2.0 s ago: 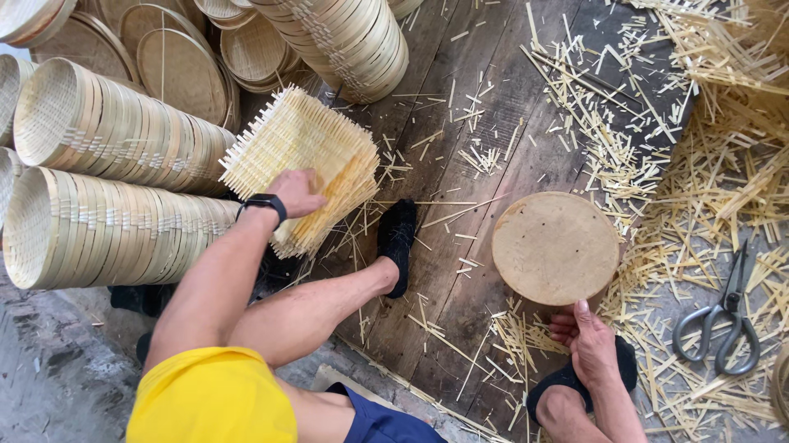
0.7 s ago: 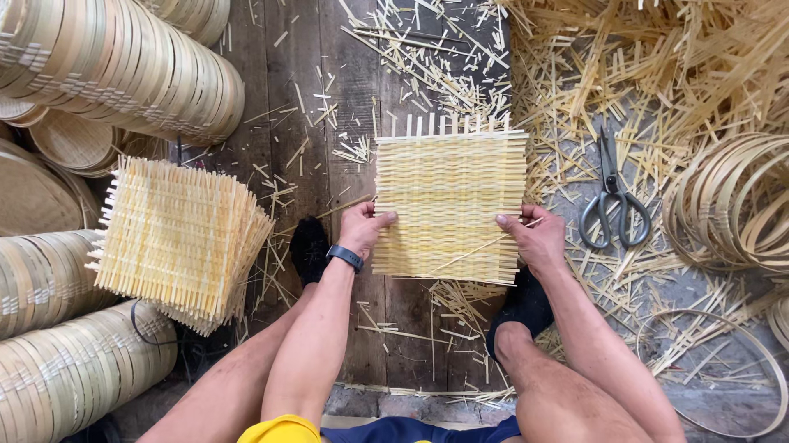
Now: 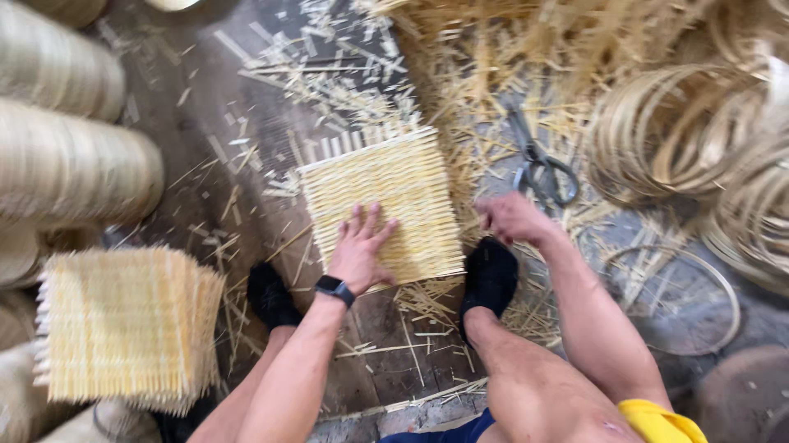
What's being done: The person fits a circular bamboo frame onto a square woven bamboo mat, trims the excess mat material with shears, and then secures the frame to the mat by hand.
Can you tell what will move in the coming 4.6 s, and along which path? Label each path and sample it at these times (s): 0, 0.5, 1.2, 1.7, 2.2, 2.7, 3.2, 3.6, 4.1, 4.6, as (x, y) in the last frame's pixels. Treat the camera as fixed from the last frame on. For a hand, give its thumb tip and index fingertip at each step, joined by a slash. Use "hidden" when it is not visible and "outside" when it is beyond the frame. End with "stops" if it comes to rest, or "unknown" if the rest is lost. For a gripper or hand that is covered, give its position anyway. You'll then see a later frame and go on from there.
thin bamboo hoop: hidden hidden (673, 142) outside outside (512, 210) (479, 270) (460, 283) (419, 236) (421, 227)
left hand: (395, 282)/(399, 218) (399, 275)/(402, 216) (400, 282)/(404, 217) (401, 279)/(404, 216) (403, 280)/(404, 215) (414, 164)/(442, 156) (405, 206)/(425, 218) (379, 172)/(398, 230) (336, 187)/(354, 195) (339, 180)/(348, 198)
right hand: (480, 194)/(487, 224) (621, 162)/(657, 150) (615, 196)/(622, 195) outside outside (644, 200)/(603, 200) (449, 212)/(454, 192) (405, 227)/(411, 216) (492, 165)/(469, 183) (494, 153)/(486, 191)

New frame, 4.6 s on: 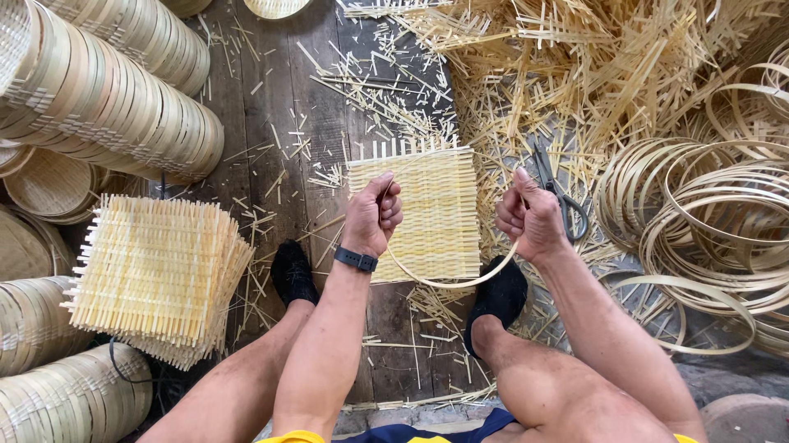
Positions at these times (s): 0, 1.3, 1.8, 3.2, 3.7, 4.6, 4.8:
woven bamboo mat: (414, 214) (414, 214) (414, 214) (420, 194) (427, 192) (414, 208) (416, 212)
thin bamboo hoop: (451, 225) (413, 211) (417, 213) (421, 214) (424, 213) (415, 217) (417, 220)
left hand: (386, 174)/(390, 191) (366, 214)/(358, 209) (369, 215)/(365, 212) (413, 168)/(413, 164) (413, 162)/(412, 160) (412, 161)/(401, 174) (413, 163)/(399, 177)
right hand: (523, 170)/(513, 202) (461, 205)/(465, 197) (466, 207)/(471, 199) (409, 248)/(396, 213) (398, 258)/(395, 221) (439, 164)/(442, 189) (441, 166)/(443, 193)

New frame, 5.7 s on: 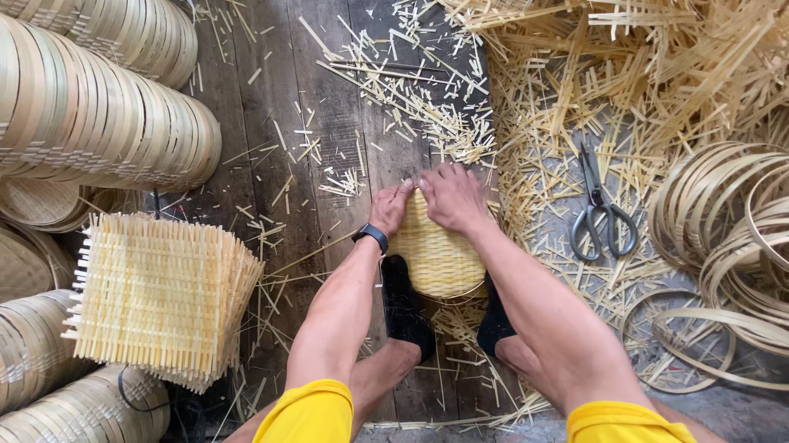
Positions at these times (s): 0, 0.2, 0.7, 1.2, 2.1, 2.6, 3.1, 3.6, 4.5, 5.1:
round wooden mold with handle: hidden hidden hidden (441, 260) (458, 244) (448, 247) (452, 248) (464, 250) (469, 259) (465, 249)
woven bamboo mat: (441, 244) (444, 232) (436, 237) (441, 259) (459, 242) (446, 245) (452, 246) (465, 248) (467, 259) (465, 249)
thin bamboo hoop: (441, 242) (444, 235) (436, 235) (441, 261) (456, 244) (446, 248) (451, 248) (462, 250) (466, 258) (464, 249)
large metal shears: (597, 203) (597, 203) (597, 203) (594, 209) (574, 239) (506, 255) (512, 239) (506, 225) (498, 218) (513, 222)
left hand: (407, 182)/(411, 187) (405, 178)/(408, 190) (440, 208)/(407, 202) (421, 303)/(429, 293) (477, 263)/(443, 213) (468, 266)/(436, 212) (485, 262)/(443, 217) (486, 271)/(459, 218) (465, 294)/(486, 237) (487, 261)/(457, 206)
right hand: (419, 190)/(425, 176) (425, 300)/(409, 254) (463, 284)/(453, 258) (617, 270)/(627, 256) (557, 265)/(566, 269) (494, 270)/(502, 290) (524, 266)/(553, 246) (531, 242)/(552, 238) (536, 234)/(552, 227) (547, 231)/(564, 230)

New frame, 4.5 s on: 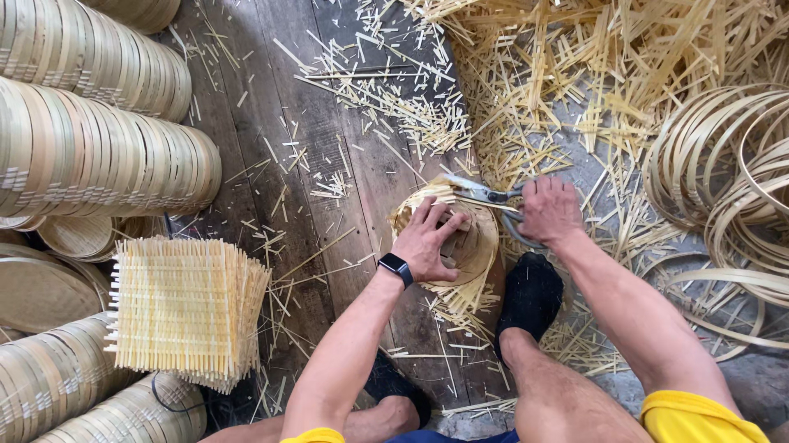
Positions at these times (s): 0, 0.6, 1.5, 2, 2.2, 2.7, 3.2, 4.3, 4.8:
large metal shears: (496, 198) (513, 200) (505, 202) (506, 201) (509, 198) (497, 204) (492, 202) (493, 205) (577, 149)
strip of woven bamboo offcut: hidden (469, 191) (502, 200) (497, 183) (512, 178) (509, 176) (511, 172) (509, 178) (658, 113)
left hand: (453, 274)/(464, 215) (469, 239)/(431, 188) (469, 257)/(468, 210) (468, 249)/(439, 202) (467, 253)/(445, 203) (460, 273)/(468, 219) (471, 236)/(434, 208) (455, 274)/(460, 236) (447, 234)/(403, 212)
right hand: (526, 208)/(542, 198) (538, 203)/(556, 200) (538, 200)/(548, 195) (540, 202)/(549, 193) (524, 214)/(547, 194) (513, 215)/(539, 192) (515, 215)/(535, 195) (536, 205)/(547, 217) (565, 188)/(611, 168)

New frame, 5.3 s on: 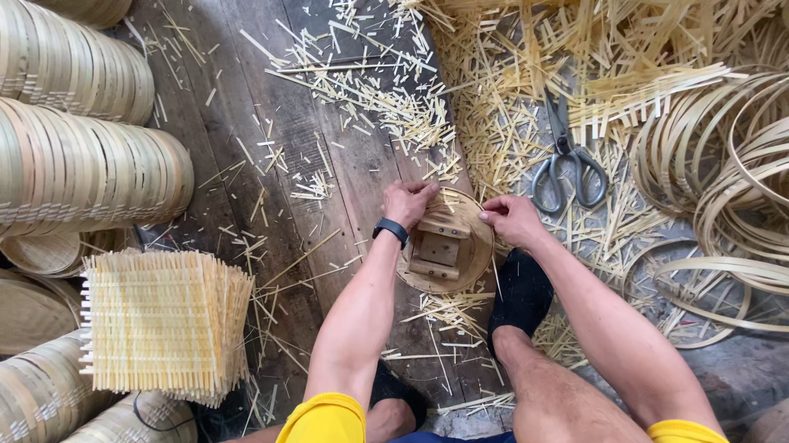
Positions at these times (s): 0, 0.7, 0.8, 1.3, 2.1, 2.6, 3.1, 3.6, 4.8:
round wooden mold with handle: (443, 241) (437, 242) (436, 243) (435, 236) (433, 217) (431, 212) (421, 222) (488, 225) (416, 231)
woven bamboo mat: (443, 240) (436, 241) (436, 244) (433, 238) (425, 210) (423, 201) (403, 207) (384, 251) hidden
woven bamboo mat: (150, 321) (150, 321) (150, 321) (150, 321) (150, 321) (150, 321) (150, 321) (150, 321) (134, 319)
thin bamboo hoop: (443, 240) (436, 241) (436, 244) (433, 238) (426, 212) (424, 205) (406, 212) (384, 251) hidden
left hand: (436, 186)/(427, 185) (381, 219)/(378, 224) (387, 235)/(382, 233) (379, 246)/(386, 243) (393, 258)/(387, 238) (408, 217)/(401, 198) (374, 211)/(386, 208) (347, 266)/(352, 266) (211, 303)/(149, 300)
right hand: (481, 217)/(484, 211) (479, 236)/(489, 232) (479, 238)/(483, 239) (480, 243)/(476, 245) (455, 238)/(473, 210) (424, 240)/(451, 209) (425, 250)/(447, 211) (505, 246)/(513, 213) (468, 238)/(461, 242)

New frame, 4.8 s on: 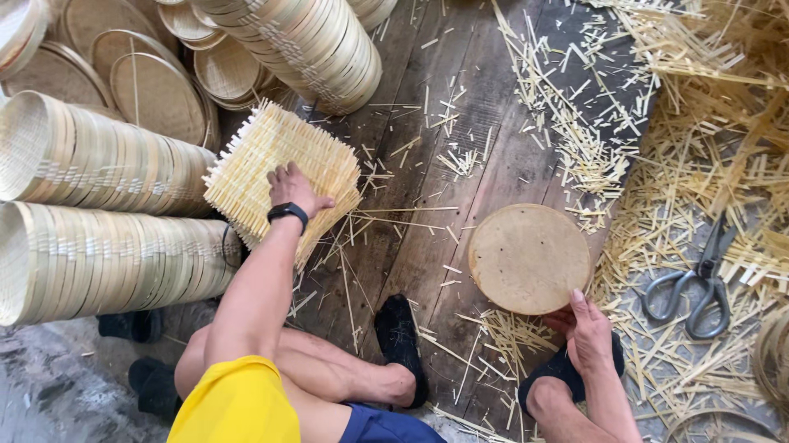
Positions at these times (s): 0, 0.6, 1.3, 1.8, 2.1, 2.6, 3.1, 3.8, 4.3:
woven bamboo mat: (279, 170) (393, 127) (533, 252) (532, 250) (534, 245) (542, 240) (550, 247) (561, 270) (561, 270)
thin bamboo hoop: hidden hidden hidden hidden hidden outside outside (667, 331) (602, 372)
left hand: (333, 199)/(293, 165) (373, 166)/(378, 157) (470, 240)/(456, 223) (474, 246)/(458, 224) (500, 306)/(540, 265) (506, 307)/(542, 264) (512, 312)/(550, 266) (580, 226)/(607, 237) (574, 210)/(553, 273)
right hand: (577, 294)/(562, 294) (578, 280)/(571, 284) (577, 282)/(584, 274) (580, 280)/(586, 277) (579, 279)/(586, 276) (661, 323)/(675, 320) outside (723, 318)/(779, 270) (580, 282)/(588, 280)

